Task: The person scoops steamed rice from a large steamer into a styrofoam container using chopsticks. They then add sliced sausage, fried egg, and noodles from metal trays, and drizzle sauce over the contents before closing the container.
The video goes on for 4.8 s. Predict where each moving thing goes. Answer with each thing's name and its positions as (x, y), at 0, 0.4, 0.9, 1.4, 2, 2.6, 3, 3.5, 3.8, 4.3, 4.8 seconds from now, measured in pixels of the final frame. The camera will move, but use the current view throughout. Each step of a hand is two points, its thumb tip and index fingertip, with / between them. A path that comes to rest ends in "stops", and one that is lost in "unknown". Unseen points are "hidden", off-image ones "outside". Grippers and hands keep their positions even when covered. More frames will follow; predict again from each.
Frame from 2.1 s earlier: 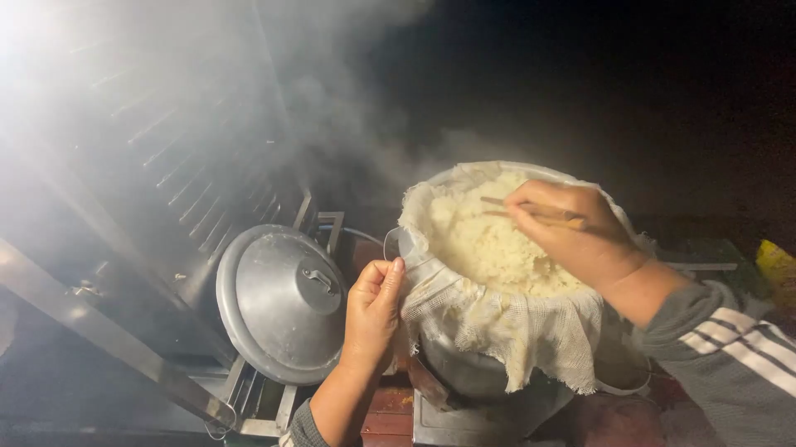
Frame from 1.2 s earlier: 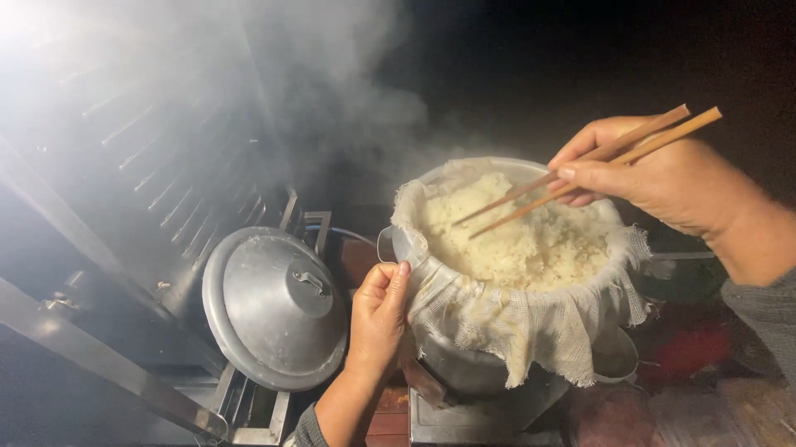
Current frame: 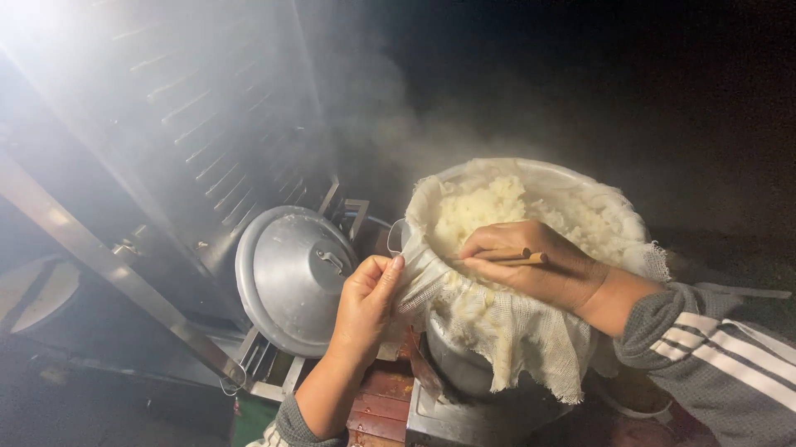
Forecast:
pair of wooden chopsticks: (504, 257) (577, 168) (588, 304) (579, 185) (670, 227) (623, 199) (632, 141) (633, 233) (629, 218) (669, 128) (666, 200)
left hand: (397, 259)/(403, 279) (396, 263)/(389, 287) (401, 266)/(396, 290) (408, 278)/(400, 300) (421, 288)/(412, 267) (426, 298)/(421, 279) (412, 287)/(397, 271) (492, 303)/(485, 297) (482, 301)/(498, 292) (537, 315)/(529, 278) (673, 327)/(688, 303)
right hand: (464, 265)/(459, 264) (552, 176)/(545, 170) (554, 311)/(533, 308) (552, 190)/(549, 196) (648, 210)/(634, 232) (616, 180)/(602, 192) (613, 107)/(602, 139) (619, 208)/(611, 232) (627, 190)/(606, 213) (655, 90)/(639, 127) (645, 175)/(641, 209)

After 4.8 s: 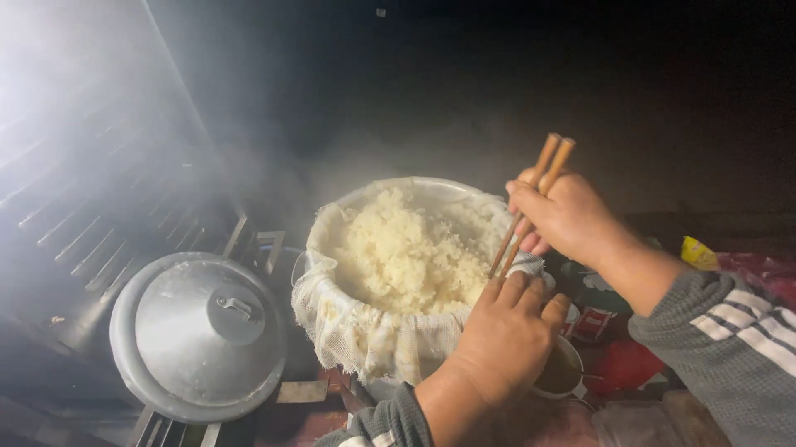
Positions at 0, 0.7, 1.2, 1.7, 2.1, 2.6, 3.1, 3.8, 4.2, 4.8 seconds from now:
pair of wooden chopsticks: (531, 206) (494, 162) (544, 109) (547, 166) (512, 190) (525, 125) (529, 195) (491, 132) (543, 208) (497, 142)
left hand: (554, 320)/(562, 296) (607, 375)/(616, 325) (509, 249)/(505, 249) (582, 263)/(567, 244) (600, 279)/(589, 253) (581, 287)/(571, 274) (605, 292)/(602, 253) (583, 290)/(573, 273) (604, 288)/(595, 273) (580, 303)/(579, 290)
right hand: (511, 185)/(513, 216) (475, 143)/(469, 169) (520, 76)/(515, 116) (526, 134)/(524, 171) (501, 162)/(489, 191) (503, 98)/(495, 138) (517, 171)/(506, 199) (462, 96)/(472, 137) (532, 175)/(525, 208) (479, 98)/(481, 142)

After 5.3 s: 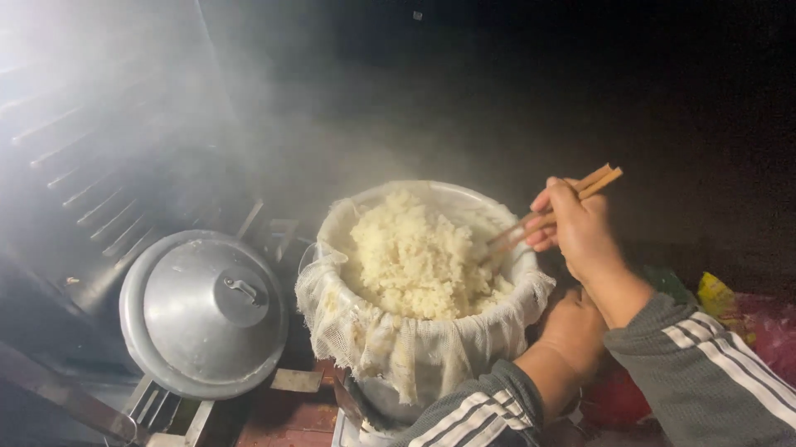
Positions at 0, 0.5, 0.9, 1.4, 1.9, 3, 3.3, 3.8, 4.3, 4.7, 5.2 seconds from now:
pair of wooden chopsticks: (551, 214) (555, 182) (551, 206) (527, 160) (543, 203) (490, 311) (529, 250) (460, 233) (443, 261) (399, 230) (397, 227)
left hand: (607, 323)/(609, 310) (617, 345)/(592, 310) (605, 328)/(605, 304) (590, 317)/(589, 298) (602, 328)/(601, 306) (381, 322)/(356, 319) (380, 315)/(349, 324) (317, 253)/(342, 219) (313, 276)/(318, 234) (323, 283)/(322, 270) (313, 286)/(319, 274)
right hand: (551, 182)/(536, 206) (549, 153)/(539, 182) (551, 182)/(535, 205) (509, 128)/(506, 164) (533, 177)/(520, 201) (458, 320)/(447, 318) (500, 255)/(493, 254) (431, 239)/(432, 236) (418, 261)/(412, 256) (368, 243)/(371, 233) (377, 231)/(387, 231)

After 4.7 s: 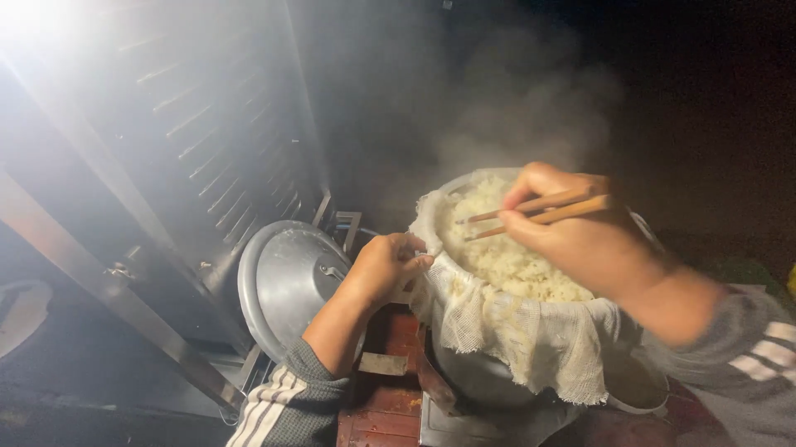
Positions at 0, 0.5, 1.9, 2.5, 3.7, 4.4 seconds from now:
pair of wooden chopsticks: (539, 212) (518, 211) (545, 203) (477, 240) (602, 309) (556, 240)
left hand: (435, 267)/(427, 255) (427, 270)/(428, 259) (385, 183)/(389, 190) (380, 192)/(383, 198) (455, 281)/(474, 272) (442, 299)/(461, 287)
right hand: (504, 226)/(507, 216) (499, 215)/(506, 215) (523, 201)/(528, 202) (467, 241)/(459, 250) (571, 315)/(557, 308) (526, 255)/(517, 253)

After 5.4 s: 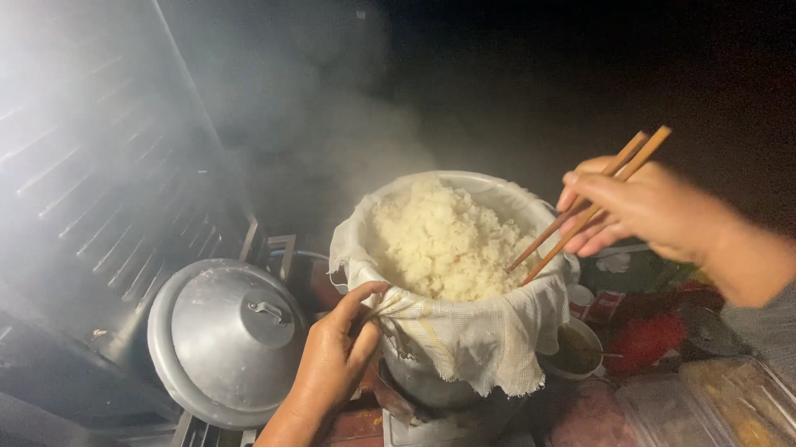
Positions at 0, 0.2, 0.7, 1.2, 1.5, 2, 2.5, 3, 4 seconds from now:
pair of wooden chopsticks: (588, 206) (578, 234) (511, 181) (560, 214) stops
clear plastic tray lid: (665, 412) (665, 412) (665, 412) (665, 412) (665, 412) (665, 412) (665, 412) (690, 446) outside
clear plastic tray lid: (744, 400) (744, 400) (744, 400) (744, 400) (744, 400) (744, 400) (744, 400) (744, 400) (757, 431)
left hand: (369, 331)/(387, 291) (377, 334)/(395, 287) (384, 338)/(399, 291) (371, 333)/(388, 294) (365, 312)/(362, 272) outside outside outside outside
right hand: (566, 181)/(562, 211) (571, 199)/(556, 229) (496, 151)/(489, 183) (552, 185)/(541, 211) (608, 240)/(598, 223) outside outside outside outside

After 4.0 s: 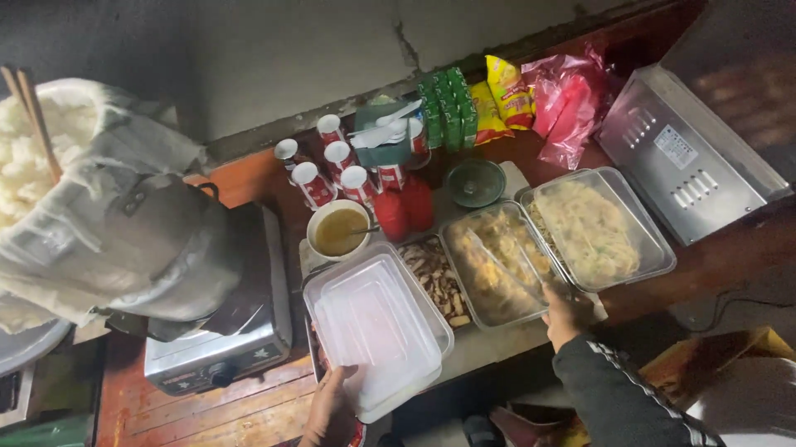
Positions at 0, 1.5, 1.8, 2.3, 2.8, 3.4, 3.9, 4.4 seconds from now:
clear plastic tray lid: (373, 341) (462, 283) (449, 297) (465, 292) (404, 313) (409, 310) (309, 394) outside
clear plastic tray lid: (382, 319) (467, 271) (458, 285) (474, 284) (410, 305) (409, 303) (311, 377) outside
clear plastic tray lid: (498, 264) (503, 292) (468, 306) (480, 298) (416, 318) (419, 313) (321, 391) outside
clear plastic tray lid: (598, 228) (598, 228) (598, 228) (598, 228) (598, 228) (562, 216) (359, 378) outside
metal tongs: (511, 258) (511, 258) (537, 269) (546, 259) (653, 220) (660, 196) (421, 275) (378, 301)
left hand: (357, 368)/(358, 353) (448, 321)/(452, 306) (429, 335)/(425, 339) (427, 326)/(424, 318) (362, 357)/(361, 331) (367, 352)/(370, 345) (293, 430)/(282, 408) outside
right hand: (545, 281)/(553, 286) (556, 274)/(552, 272) (571, 282)/(568, 278) (571, 302)/(573, 293) (664, 268)/(675, 262) (640, 268)/(646, 249) (438, 342)/(435, 324) (387, 369)/(387, 348)

